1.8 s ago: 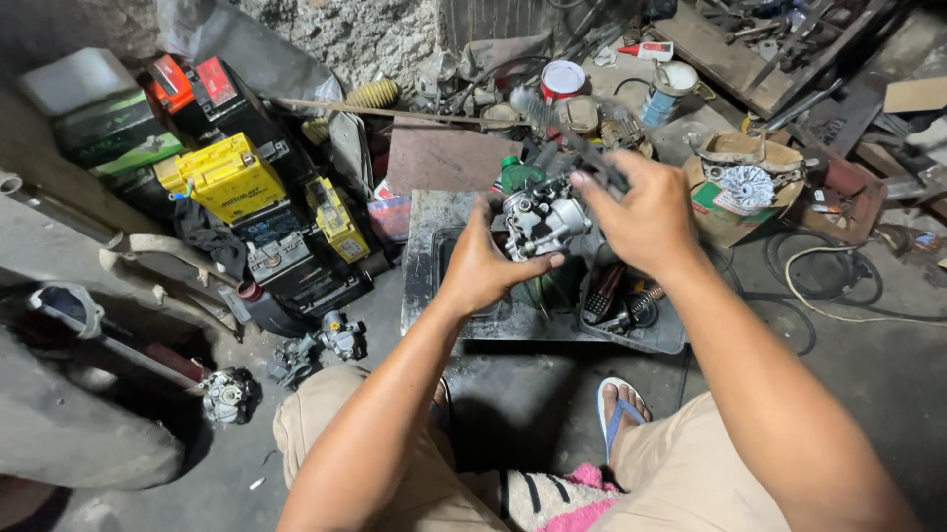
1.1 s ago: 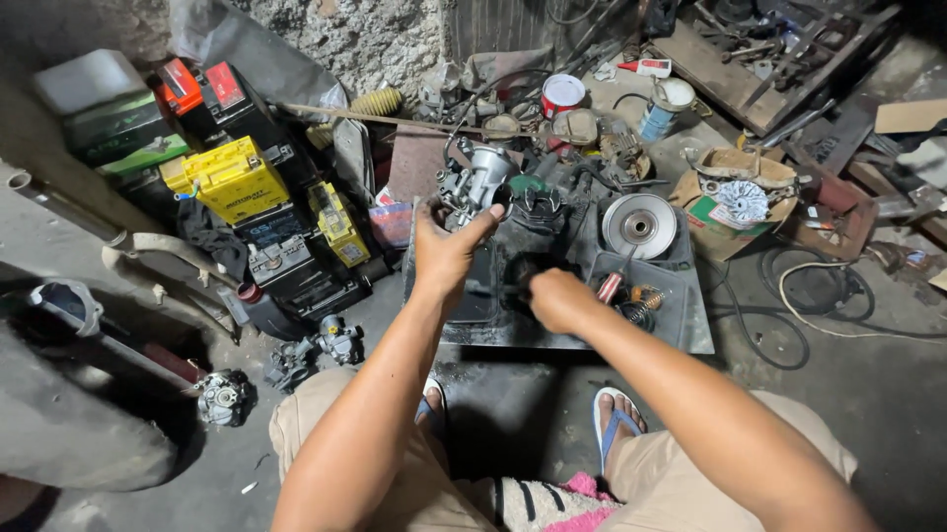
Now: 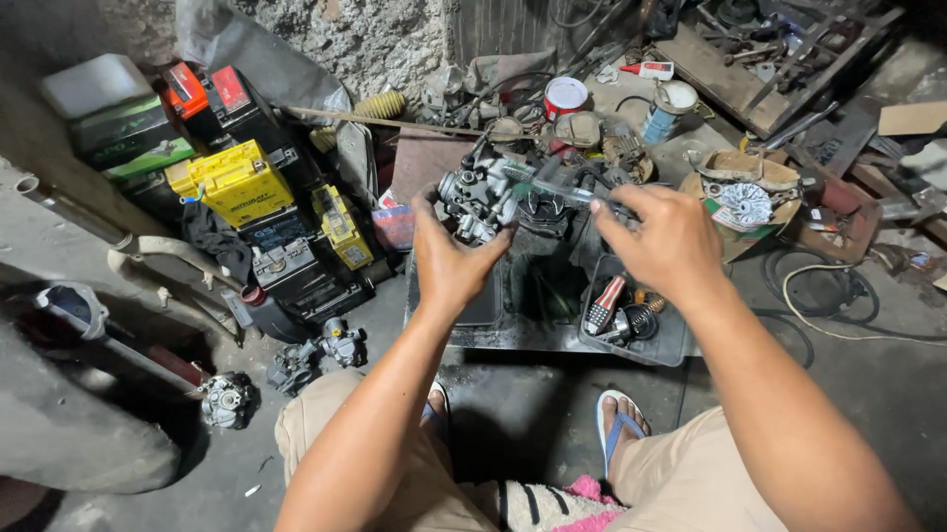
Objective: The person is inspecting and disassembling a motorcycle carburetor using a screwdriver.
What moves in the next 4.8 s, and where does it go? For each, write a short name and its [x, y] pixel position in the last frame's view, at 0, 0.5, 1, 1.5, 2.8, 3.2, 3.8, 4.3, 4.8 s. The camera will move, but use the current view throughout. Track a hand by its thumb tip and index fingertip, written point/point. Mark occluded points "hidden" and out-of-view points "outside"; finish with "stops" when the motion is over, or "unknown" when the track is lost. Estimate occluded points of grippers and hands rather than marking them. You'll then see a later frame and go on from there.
silver metal carburetor: [479, 197] [492, 200] [476, 184] [476, 194] [469, 198] [468, 196] [473, 200] [465, 192] [449, 187]
grey-green toothbrush: [565, 191] [557, 191] [555, 190] [550, 190] [550, 189] [552, 189] [546, 202] [533, 220] [526, 206]
left hand: [505, 235]/[439, 192] [519, 237]/[449, 188] [486, 192]/[472, 201] [451, 192]/[476, 190] [425, 191]/[485, 199] [412, 193]/[497, 203] [421, 190]/[504, 212] [415, 184]/[488, 199] [420, 192]/[469, 193]
right hand: [598, 212]/[610, 204] [588, 211]/[592, 207] [584, 211]/[590, 206] [581, 214]/[586, 206] [584, 215]/[587, 201] [584, 211]/[586, 198] [579, 218]/[580, 209] [568, 231]/[573, 223] [563, 234]/[571, 216]

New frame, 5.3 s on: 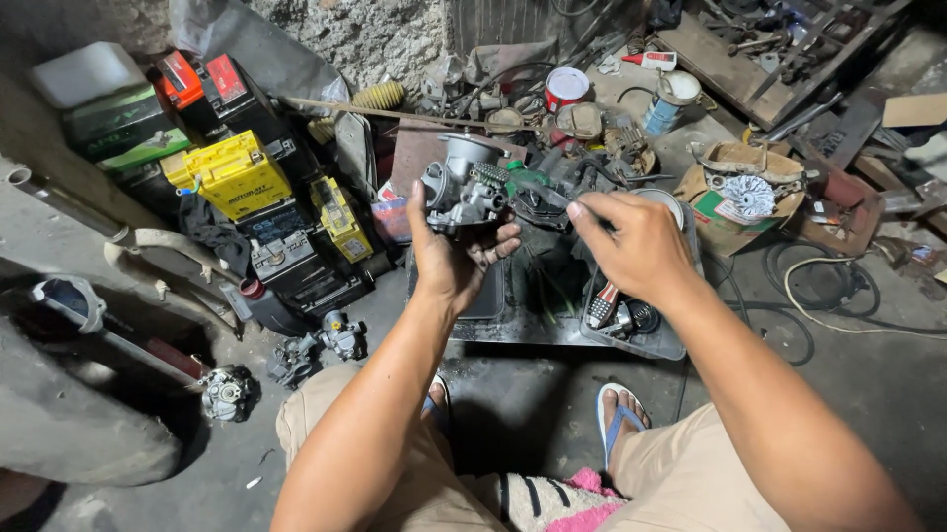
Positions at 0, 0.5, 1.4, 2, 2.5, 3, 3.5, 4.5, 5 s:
silver metal carburetor: [463, 185] [465, 187] [475, 192] [479, 194] [527, 221] [540, 227] [489, 197] stops
grey-green toothbrush: [545, 194] [555, 186] [545, 191] [590, 141] [552, 198] [550, 193] [564, 188] stops
left hand: [410, 185]/[493, 200] [411, 184]/[499, 203] [426, 187]/[507, 208] [424, 185]/[513, 211] [453, 193]/[541, 231] [570, 269]/[505, 194] [530, 223]/[461, 181] [501, 222]/[459, 203] [485, 208]/[470, 204]
right hand: [575, 210]/[574, 208] [589, 202]/[592, 193] [580, 211]/[584, 198] [589, 192]/[598, 171] [570, 206]/[565, 192] [568, 214]/[567, 197] [594, 197]/[607, 202] [598, 189]/[609, 193] [597, 191]/[605, 200]

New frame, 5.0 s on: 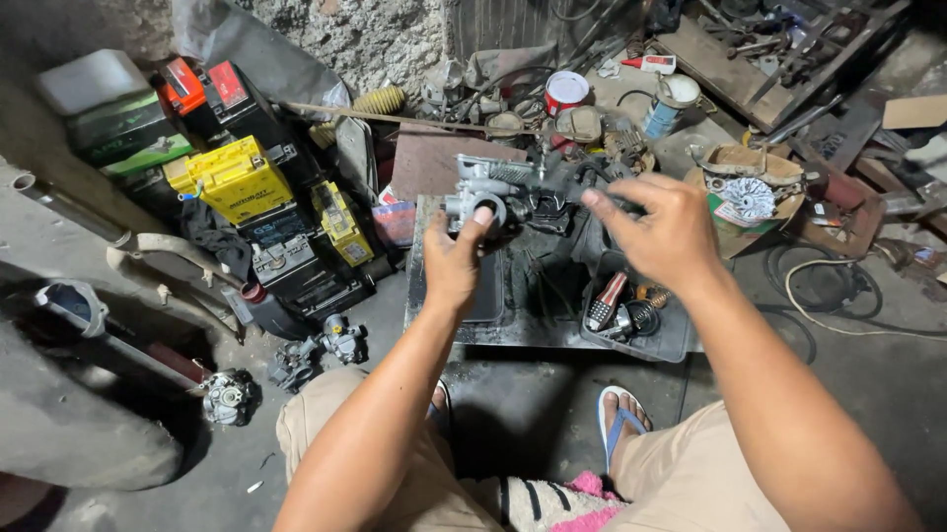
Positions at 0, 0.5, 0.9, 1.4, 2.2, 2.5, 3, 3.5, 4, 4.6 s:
silver metal carburetor: [485, 198] [480, 196] [500, 201] [511, 208] [473, 186] [481, 192] [486, 188] [482, 187] [487, 192] [500, 195]
grey-green toothbrush: [565, 188] [576, 188] [572, 195] [569, 216] [543, 217] [527, 218] [520, 224] [532, 219] [542, 225] [572, 199]
left hand: [484, 211]/[468, 208] [475, 208]/[468, 207] [516, 216]/[484, 206] [535, 232]/[486, 210] [502, 227]/[427, 187] [517, 232]/[448, 177] [516, 236]/[452, 169] [511, 223]/[444, 168] [516, 236]/[459, 174] [525, 237]/[466, 169]
right hand: [594, 194]/[603, 203] [604, 192]/[616, 216] [604, 203]/[612, 212] [596, 214]/[611, 215] [578, 226]/[598, 221] [556, 233]/[574, 231] [552, 239]/[557, 241] [562, 245]/[579, 246] [571, 252]/[589, 255] [606, 218]/[605, 215]

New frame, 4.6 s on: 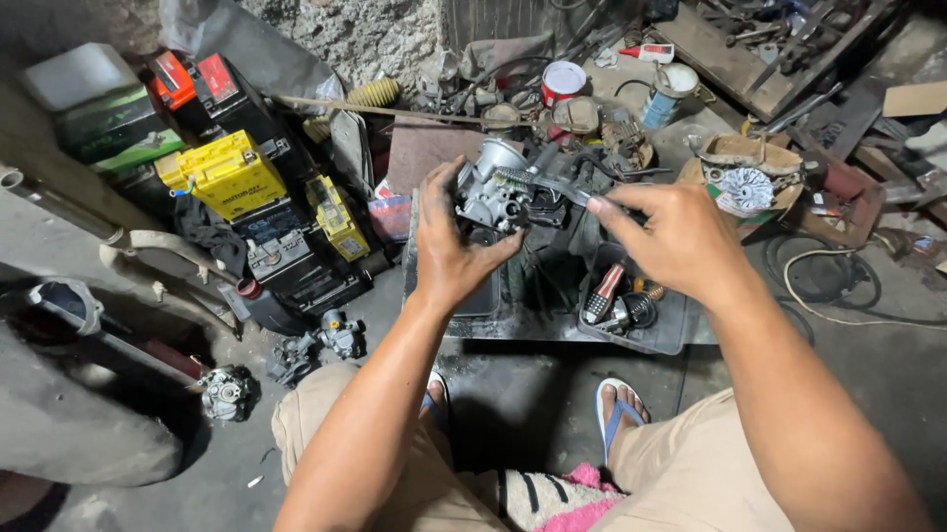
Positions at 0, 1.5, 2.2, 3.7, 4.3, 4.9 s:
silver metal carburetor: [494, 188] [492, 186] [482, 185] [485, 187] [476, 181] [487, 185]
left hand: [520, 229]/[459, 162] [518, 231]/[460, 160] [509, 223]/[444, 158] [509, 227]/[446, 157] [498, 219]/[431, 147] [510, 226]/[450, 158]
right hand: [602, 209]/[600, 207] [603, 212]/[607, 206] [590, 209]/[596, 205] [574, 211]/[583, 208] [582, 212]/[590, 207] [584, 212]/[591, 206]

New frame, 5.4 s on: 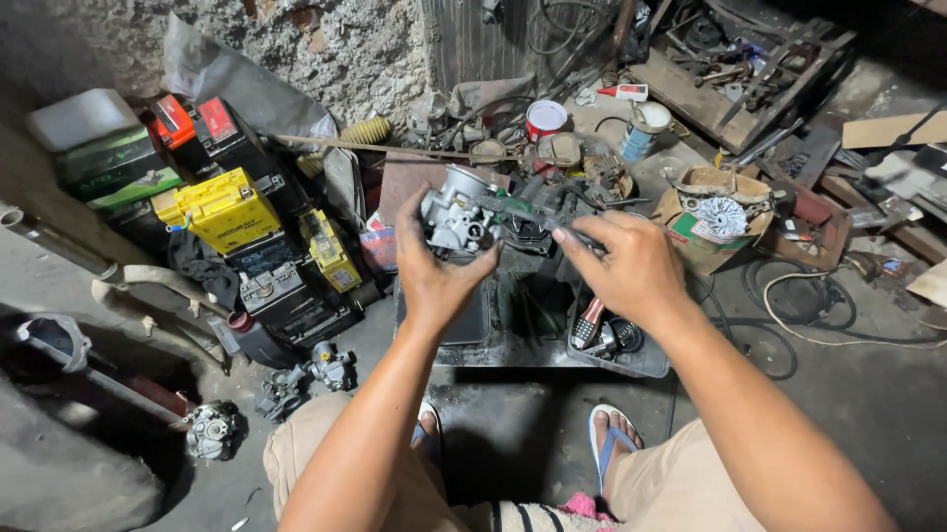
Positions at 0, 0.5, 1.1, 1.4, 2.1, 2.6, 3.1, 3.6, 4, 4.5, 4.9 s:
silver metal carburetor: [462, 214] [481, 227] [461, 216] [464, 213] [474, 222] [455, 215] [465, 215] [464, 216] [456, 222] [463, 218] [454, 218]
left hand: [496, 247]/[425, 189] [518, 263]/[452, 201] [447, 202]/[450, 212] [464, 204]/[458, 212] [465, 206]/[469, 220] [417, 199]/[451, 201] [438, 207]/[460, 211] [438, 206]/[459, 212] [406, 208]/[479, 223] [414, 206]/[485, 230] [405, 211]/[475, 229]

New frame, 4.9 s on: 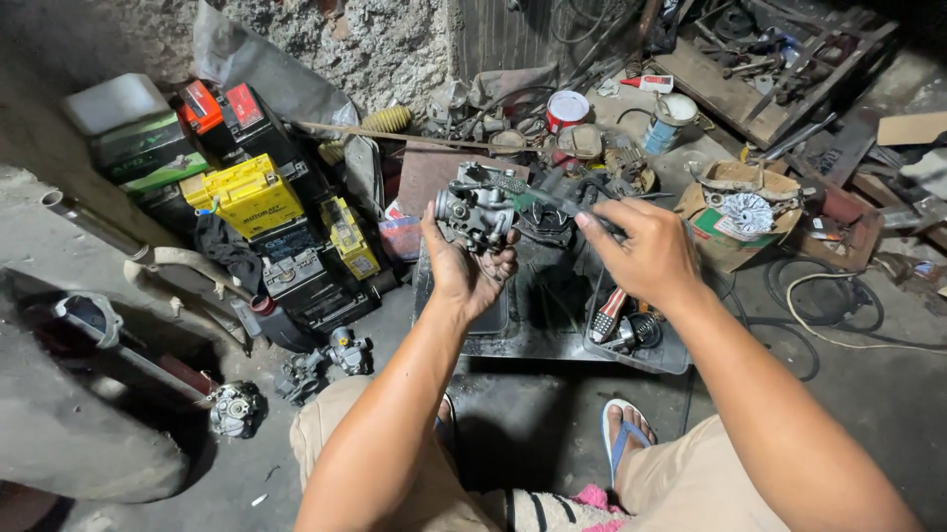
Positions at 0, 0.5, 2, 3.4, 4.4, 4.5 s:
silver metal carburetor: [476, 208] [476, 205] [465, 201] [456, 204] stops
grey-green toothbrush: [559, 202] [548, 221] [550, 216] [532, 242] [513, 257] [508, 253]
right hand: [584, 220]/[590, 215] [573, 236]/[579, 230] [575, 235]/[575, 235] [557, 258]/[566, 254] [536, 281]/[544, 286] [535, 281]/[539, 275]

